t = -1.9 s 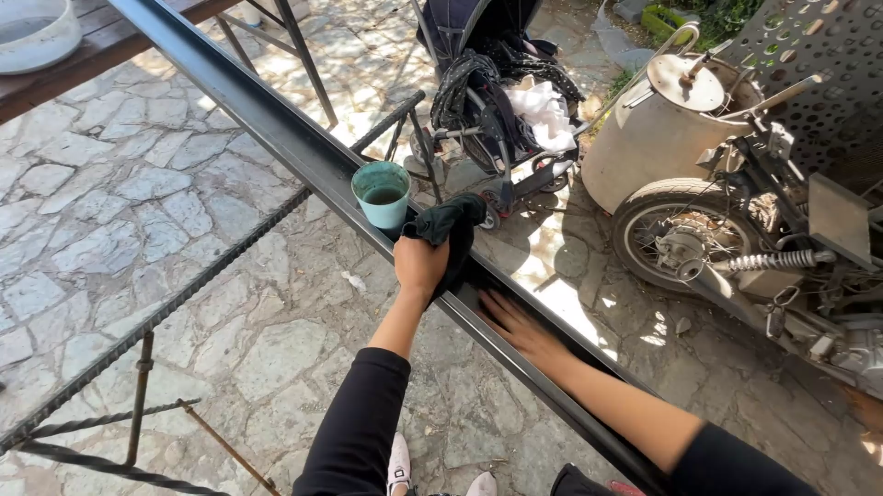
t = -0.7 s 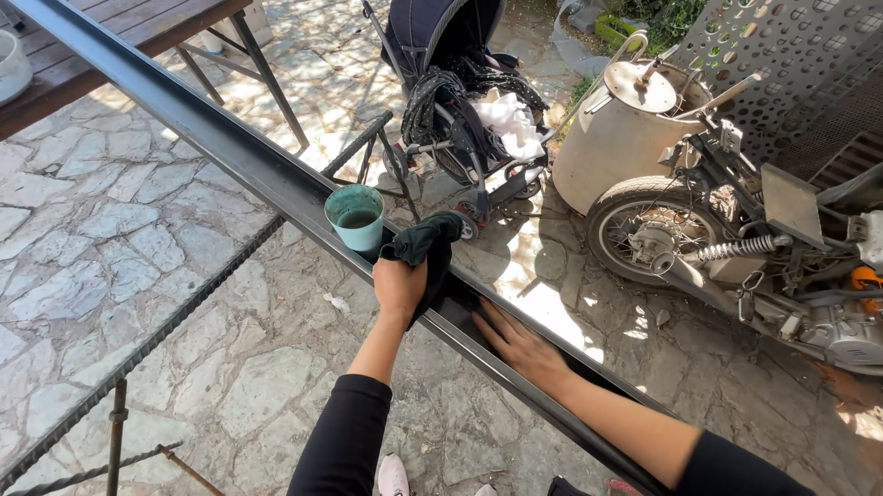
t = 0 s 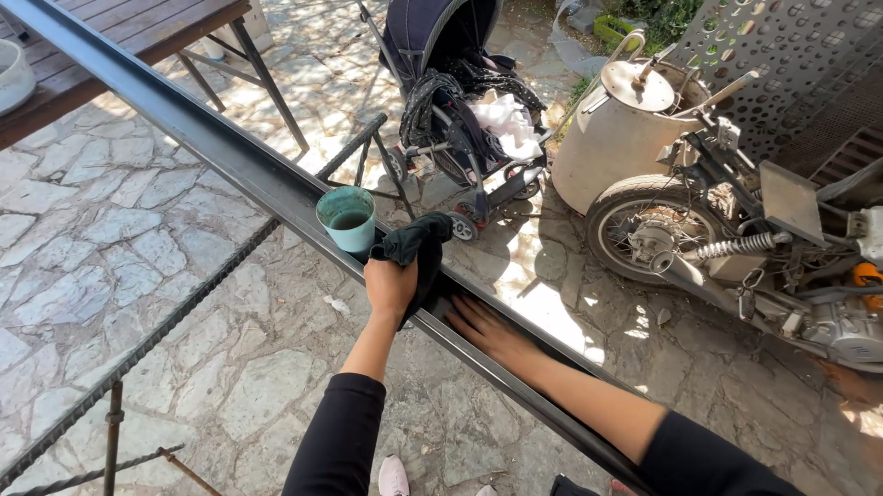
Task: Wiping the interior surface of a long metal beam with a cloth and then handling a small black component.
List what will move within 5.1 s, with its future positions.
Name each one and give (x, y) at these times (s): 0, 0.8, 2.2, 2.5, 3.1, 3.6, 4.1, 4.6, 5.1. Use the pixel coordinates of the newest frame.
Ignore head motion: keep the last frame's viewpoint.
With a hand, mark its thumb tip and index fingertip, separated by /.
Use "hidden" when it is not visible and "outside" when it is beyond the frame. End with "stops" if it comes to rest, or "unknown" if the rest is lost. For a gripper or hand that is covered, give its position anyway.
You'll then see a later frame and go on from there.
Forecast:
small black sanding sheet: (453, 307) (486, 330) hidden (519, 347) (593, 400) (572, 383) (551, 364) (463, 301) (625, 417)
left hand: (413, 250)/(406, 260) (413, 243)/(406, 269) (424, 250)/(416, 231) (426, 253)/(417, 233) (416, 252)/(409, 252) (417, 251)/(407, 260) (418, 249)/(409, 261) (414, 241)/(409, 266) (418, 244)/(408, 259)
right hand: (478, 345)/(447, 313) (512, 364)/(481, 340) (451, 320)/(434, 303) (537, 382)/(511, 354) (611, 489)/(585, 406) (648, 428)/(568, 381) (617, 411)/(548, 365) (488, 330)/(462, 307) (626, 476)/(616, 422)

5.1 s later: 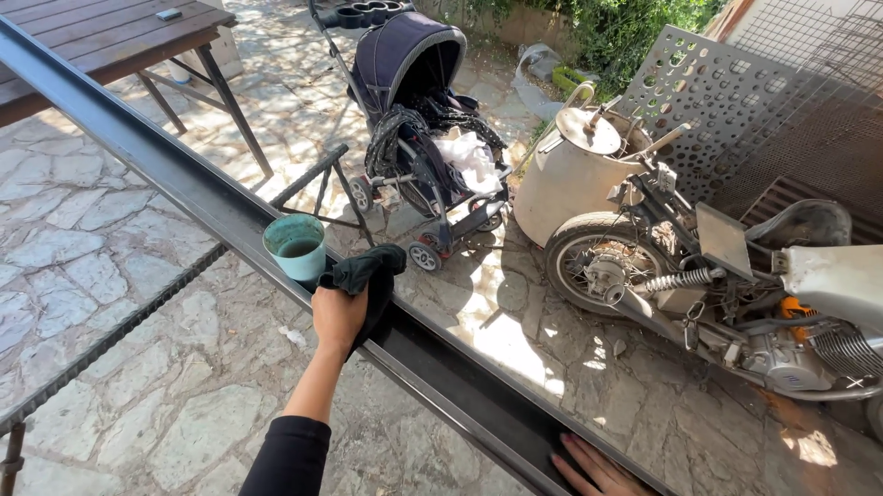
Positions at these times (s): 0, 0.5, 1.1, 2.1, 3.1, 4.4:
small black sanding sheet: (560, 449) (551, 445) (542, 440) (516, 423) (501, 414) (390, 325)
right hand: outside/(552, 454) (389, 336)/(370, 322) outside/(534, 447) (529, 474)/(506, 430) outside/(495, 417) (402, 354)/(383, 331)

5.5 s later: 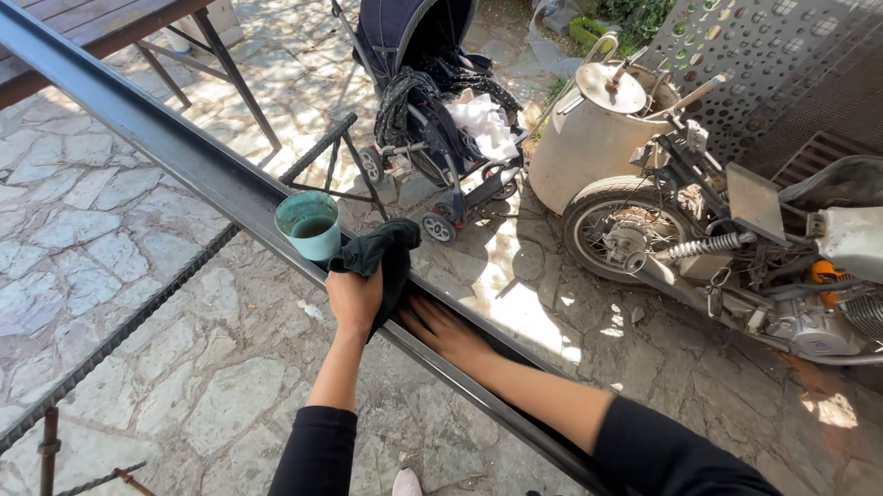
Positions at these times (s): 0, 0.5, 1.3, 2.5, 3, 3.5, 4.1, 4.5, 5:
small black sanding sheet: (407, 306) (531, 388) (556, 415) (428, 327) (460, 345) (509, 386) (440, 337) (421, 322) (421, 320)
right hand: (422, 340)/(403, 318) (607, 436)/(528, 389) (639, 453)/(555, 411) (454, 357)/(421, 332) (478, 381)/(452, 354) (520, 415)/(504, 374) (476, 403)/(441, 340) (445, 346)/(419, 330) (443, 344)/(417, 325)

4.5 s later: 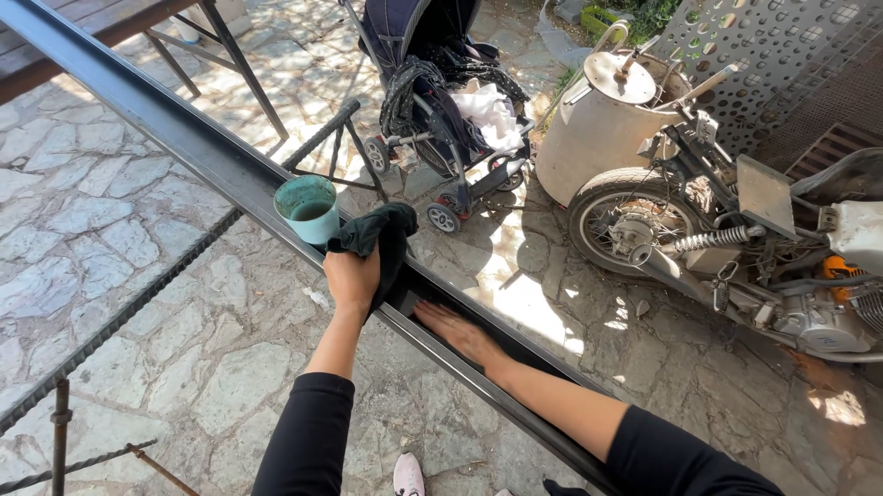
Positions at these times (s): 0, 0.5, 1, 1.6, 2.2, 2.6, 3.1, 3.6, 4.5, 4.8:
small black sanding sheet: (417, 306) (417, 304) (399, 291) (518, 376) (540, 399) (504, 364) (489, 362) (443, 324) (463, 342) (496, 368)
left hand: (370, 234)/(363, 259) (370, 232)/(361, 258) (368, 231)/(362, 259) (370, 234)/(359, 243) (368, 238)/(360, 246) (370, 243)/(361, 253) (372, 247)/(364, 256) (363, 242)/(362, 266) (361, 244)/(362, 264) (369, 250)/(357, 242)
right hand: (440, 331)/(414, 314) (438, 328)/(413, 310) (394, 298)/(383, 286) (535, 401)/(510, 376) (575, 436)/(535, 405) (538, 397)/(495, 367) (514, 392)/(485, 365) (469, 360)/(439, 333) (487, 371)/(457, 347) (557, 405)/(490, 368)

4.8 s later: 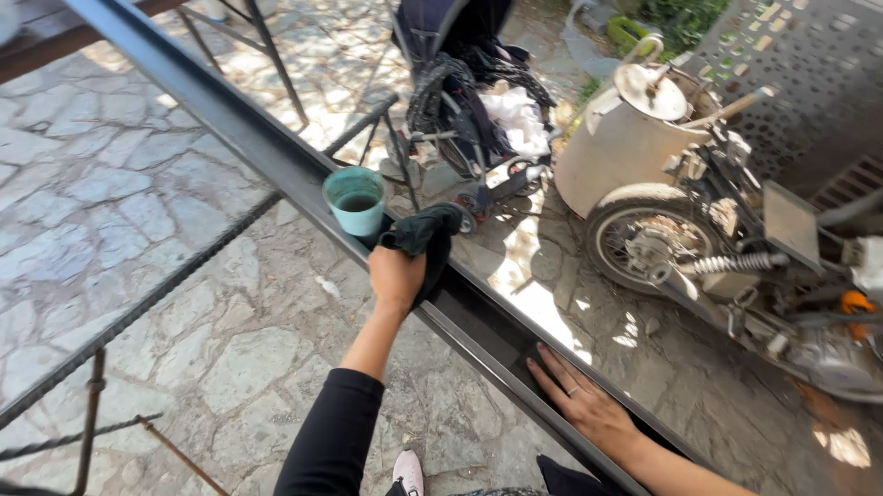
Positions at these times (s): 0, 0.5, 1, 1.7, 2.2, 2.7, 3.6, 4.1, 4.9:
dark green cloth: (425, 237) (424, 234) (430, 231) (426, 229) (362, 253) (294, 424) (479, 290) (475, 284) (426, 269)
small black sanding sheet: (535, 364) (445, 284) (592, 395) (450, 285) (483, 315) (401, 239) (559, 381) (553, 376) (564, 381)
left hand: (418, 240)/(405, 231) (413, 236)/(407, 233) (419, 236)/(411, 227) (413, 228)/(410, 252) (336, 256)/(325, 258) (319, 401)/(316, 426) (490, 233)/(493, 233) (438, 310)/(422, 299) (448, 266)/(420, 248)
right hand: (592, 405)/(531, 363) (465, 315)/(435, 282) (593, 418)/(577, 394) (459, 318)/(441, 291) (511, 348)/(479, 314) (425, 268)/(393, 239) (576, 417)/(557, 377) (596, 417)/(555, 375) (588, 415)/(559, 377)

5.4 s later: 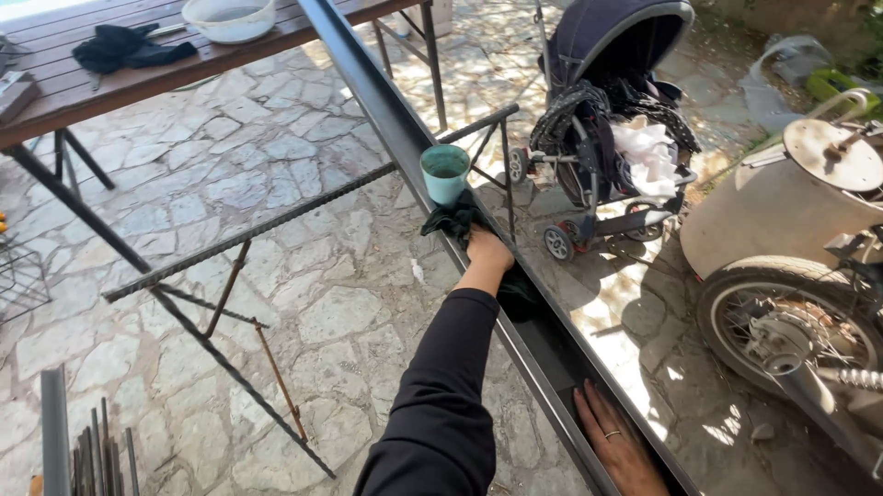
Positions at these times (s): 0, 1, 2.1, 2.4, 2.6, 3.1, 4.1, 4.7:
dark green cloth: (475, 248) (517, 320) (487, 290) (522, 328) (531, 331) (374, 241) (476, 253) (461, 257)
small black sanding sheet: (582, 405) (581, 401) (568, 409) (573, 401) (573, 405) (563, 403) hidden (524, 326)
left hand: (509, 255)/(482, 226) (556, 350)/(542, 320) (526, 332)/(515, 307) (552, 369)/(552, 346) (549, 358)/(545, 364) (334, 232)/(350, 243) (453, 220)/(465, 242) (433, 217)/(442, 237)
right hand: (589, 439)/(574, 392) (590, 439)/(573, 400) (614, 472)/(567, 401) (578, 448)/(568, 401) (588, 454)/(567, 401) (560, 449)/(558, 397) (510, 347)/(502, 316) (521, 360)/(516, 329)

